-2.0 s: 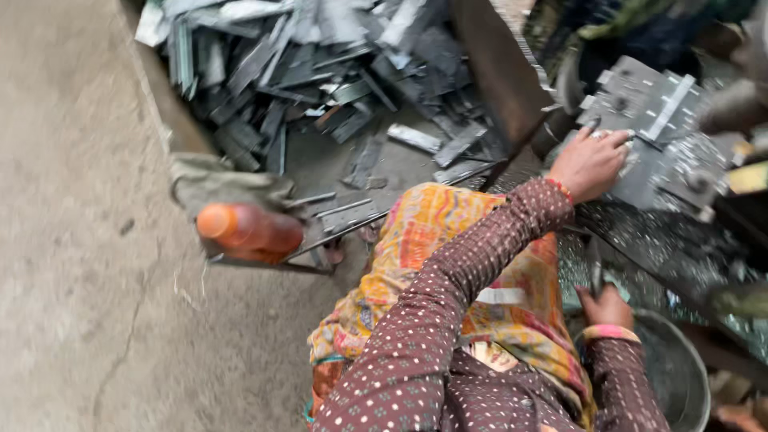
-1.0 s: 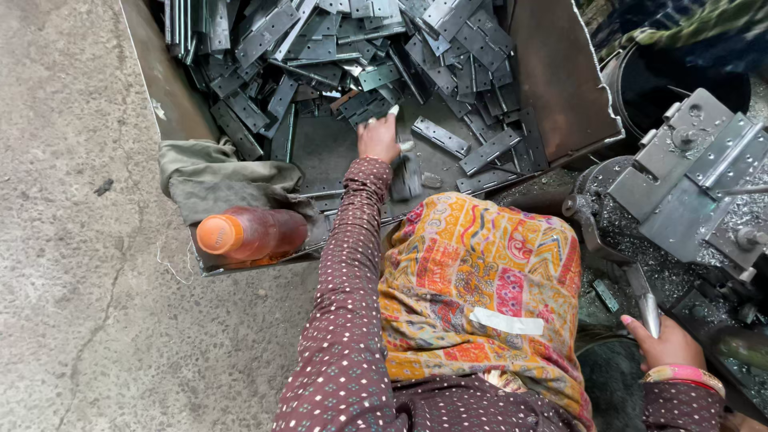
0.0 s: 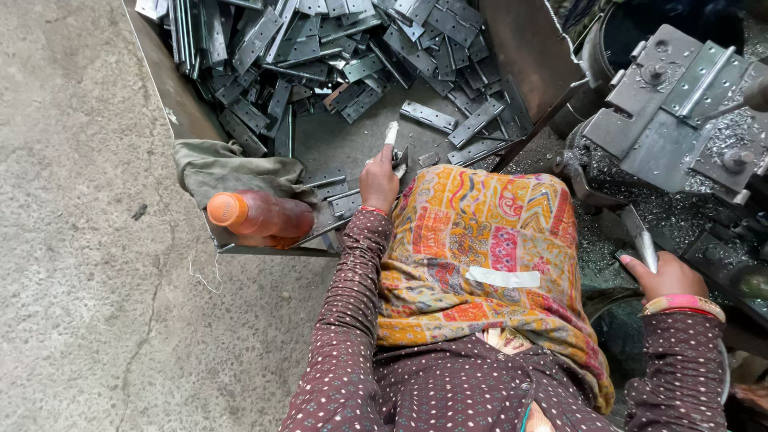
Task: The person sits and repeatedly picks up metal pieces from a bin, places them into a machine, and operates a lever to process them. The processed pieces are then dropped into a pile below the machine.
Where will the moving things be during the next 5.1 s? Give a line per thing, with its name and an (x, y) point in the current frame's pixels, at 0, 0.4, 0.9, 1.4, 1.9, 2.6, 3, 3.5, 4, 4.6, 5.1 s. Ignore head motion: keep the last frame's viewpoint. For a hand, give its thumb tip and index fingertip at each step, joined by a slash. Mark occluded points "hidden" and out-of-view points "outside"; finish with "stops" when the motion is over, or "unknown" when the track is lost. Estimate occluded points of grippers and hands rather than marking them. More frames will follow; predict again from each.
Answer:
steel hinge: (398, 164) (398, 160) (439, 165) (684, 164) (669, 151) (663, 131) (678, 117) (680, 104) (676, 101) (658, 185) (621, 145)
metal machine lever: (640, 238) (639, 239) (625, 240) (610, 249) (595, 248) (576, 259) (589, 247) (588, 245) (588, 245) (627, 256) (622, 254)
left hand: (388, 169)/(389, 144) (382, 168)/(384, 145) (422, 172)/(429, 160) (630, 210)/(652, 200) (626, 187)/(616, 177) (619, 173)/(616, 162) (635, 163)/(627, 156) (634, 160)/(629, 154) (637, 145)/(624, 144) (619, 210)/(631, 190) (631, 179)/(638, 162)
right hand: (624, 259)/(647, 272) (623, 260)/(645, 272) (608, 261)/(633, 267) (594, 264)/(618, 270) (582, 272)/(601, 278) (565, 281)/(581, 286) (577, 270)/(599, 279) (575, 268)/(592, 273) (577, 273)/(594, 280) (648, 242)/(664, 249) (656, 249)/(671, 256)

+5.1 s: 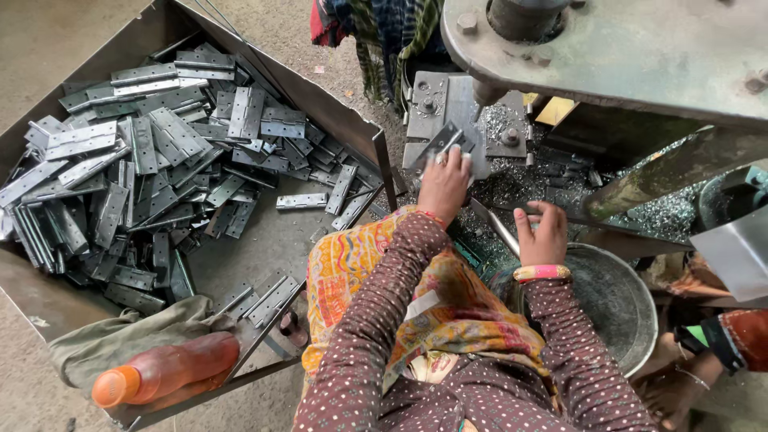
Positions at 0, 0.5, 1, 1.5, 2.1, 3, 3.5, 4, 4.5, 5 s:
steel hinge: (442, 149) (465, 139) (465, 123) (464, 111) (463, 99) (468, 94) stops
steel hinge: (341, 188) (341, 188) (341, 188) (341, 188) (341, 188) (334, 171) (396, 122) (455, 153) (469, 160) (468, 152)
left hand: (466, 168)/(463, 153) (470, 170)/(458, 161) (459, 156)/(456, 148) (463, 151)/(461, 142) (458, 145)/(457, 142) (346, 184)/(345, 174) (390, 155)/(390, 138) (462, 187)/(438, 172) (459, 195)/(455, 186) (465, 184)/(460, 175)
right hand: (517, 211)/(533, 209) (497, 226)/(516, 219) (492, 246)/(512, 237) (494, 249)/(515, 240) (492, 255)/(513, 252) (497, 248)/(521, 243) (492, 253)/(515, 249) stops

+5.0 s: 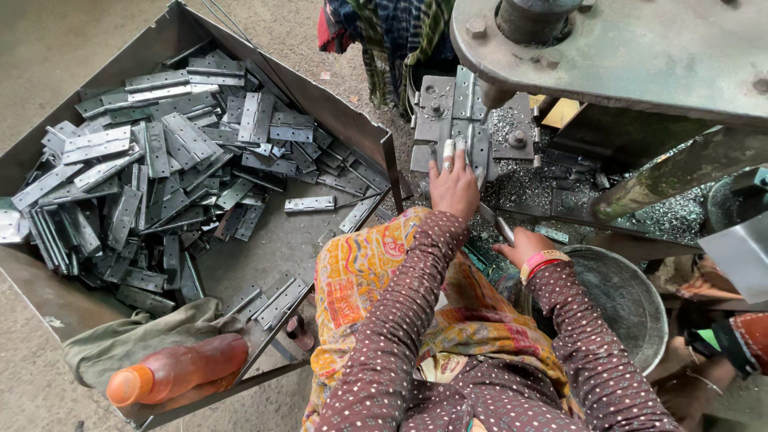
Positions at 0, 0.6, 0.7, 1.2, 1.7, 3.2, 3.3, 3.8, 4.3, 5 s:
steel hinge: (470, 146) (473, 139) (474, 136) (472, 119) (475, 101) (457, 136) (453, 137) (472, 141) (472, 129) (469, 109)
left hand: (469, 179)/(464, 170) (469, 161)/(466, 157) (470, 160)/(466, 157) (474, 147)/(465, 144) (475, 142)/(472, 143) (482, 167)/(481, 155) (469, 166)/(469, 148) (474, 165)/(464, 160) (472, 156)/(463, 149) (477, 151)/(466, 143)
right hand: (495, 248)/(518, 243) (498, 248)/(519, 243) (497, 256)/(515, 255) (499, 249)/(517, 246) (497, 249)/(517, 246) (521, 208)/(544, 199) (520, 208)/(543, 201) (501, 231)/(525, 220) (502, 247)/(522, 237) (494, 263)/(510, 259)

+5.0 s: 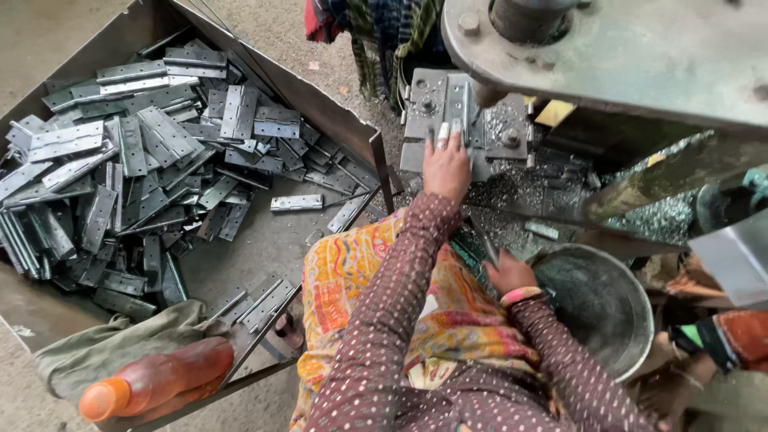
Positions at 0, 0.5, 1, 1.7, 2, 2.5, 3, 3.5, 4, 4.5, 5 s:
steel hinge: (463, 108) (464, 96) (464, 92) (464, 92) (464, 92) (464, 92) (464, 92) (464, 92) hidden hidden hidden
steel hinge: (296, 203) (296, 203) (298, 199) (302, 179) (431, 149) (467, 153) (468, 141) (467, 155) (460, 121) (462, 105) (464, 96)
metal machine lever: (485, 241) (487, 242) (495, 228) (488, 229) (490, 227) (491, 228) (494, 221) (493, 218) (487, 233) stops
left hand: (471, 152)/(460, 143) (468, 143)/(467, 142) (297, 187)/(299, 171) (306, 203)/(309, 185) (457, 180)/(441, 149) (471, 182)/(460, 177) (461, 175)/(457, 163) (473, 178)/(459, 164) (461, 158)/(456, 153) (465, 160)/(461, 159) (456, 145)/(456, 150)
right hand: (485, 265)/(501, 261) (494, 262)/(508, 258) (500, 254)/(524, 248) (491, 253)/(513, 248) (489, 251)/(511, 245) (486, 252)/(509, 246) (491, 246)/(514, 238) (492, 244)/(514, 235) (486, 262)/(504, 257) (480, 259)/(498, 257) (479, 266)/(498, 264)

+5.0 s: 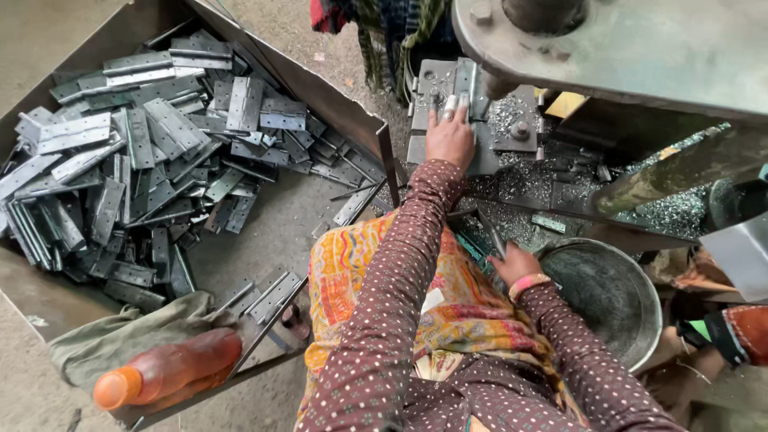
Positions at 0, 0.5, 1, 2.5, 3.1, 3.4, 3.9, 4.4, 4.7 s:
steel hinge: (472, 91) (487, 184) (464, 143) (475, 135) (471, 127) (472, 116) (473, 104) (465, 75) (447, 104)
metal machine lever: (492, 234) (510, 231) (502, 226) (500, 224) (500, 219) (495, 227) (493, 234) (503, 231) (506, 211)
left hand: (463, 141)/(463, 146) (476, 205)/(479, 192) (468, 160)/(457, 143) (476, 174)/(468, 167) (474, 164)/(466, 161) (471, 161)/(462, 156) (476, 155)/(465, 150) (465, 123)/(463, 115) (405, 174)/(403, 157)
right hand: (486, 263)/(506, 261) (518, 211)/(541, 202) (522, 213)/(542, 205) (494, 249)/(518, 233) (495, 245)/(518, 235) (493, 260)/(512, 255) (488, 265)/(508, 260) (498, 254)/(511, 251) (501, 233)/(528, 233)

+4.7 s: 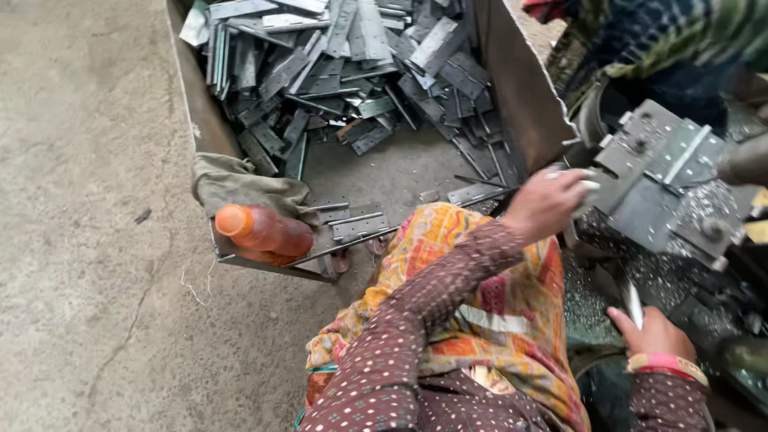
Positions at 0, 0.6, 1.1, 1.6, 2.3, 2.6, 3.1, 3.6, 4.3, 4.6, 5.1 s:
metal machine lever: (630, 295) (632, 312) (612, 343) (626, 307) (635, 308) (629, 306) (629, 309) (628, 306) (632, 306) stops
bent wire hook: hidden hidden outside (402, 125) (357, 209) (392, 159) (446, 76) (415, 170) (347, 78) (373, 134) (414, 130)
heap of steel hinges: (336, 66) (336, 66) (336, 66) (336, 66) (336, 66) (336, 66) (336, 66) (354, 74) (351, 88) (356, 97) (353, 107)
left hand: (579, 202)/(589, 186) (451, 89)/(452, 61) outside (396, 139)/(406, 112) (369, 249)/(346, 229) (384, 235)/(384, 222) (432, 125)/(431, 127) (387, 222)/(391, 214) (353, 132)/(350, 130) (373, 196)/(372, 196) (401, 214)/(400, 199)
right hand: (609, 311)/(635, 329) (615, 333)/(639, 337) (600, 344)/(626, 346) (605, 326)/(628, 334) (616, 328)/(640, 339) (610, 325)/(635, 336) (609, 328)/(631, 338) (608, 326)/(634, 335) (613, 325)/(637, 332) stops

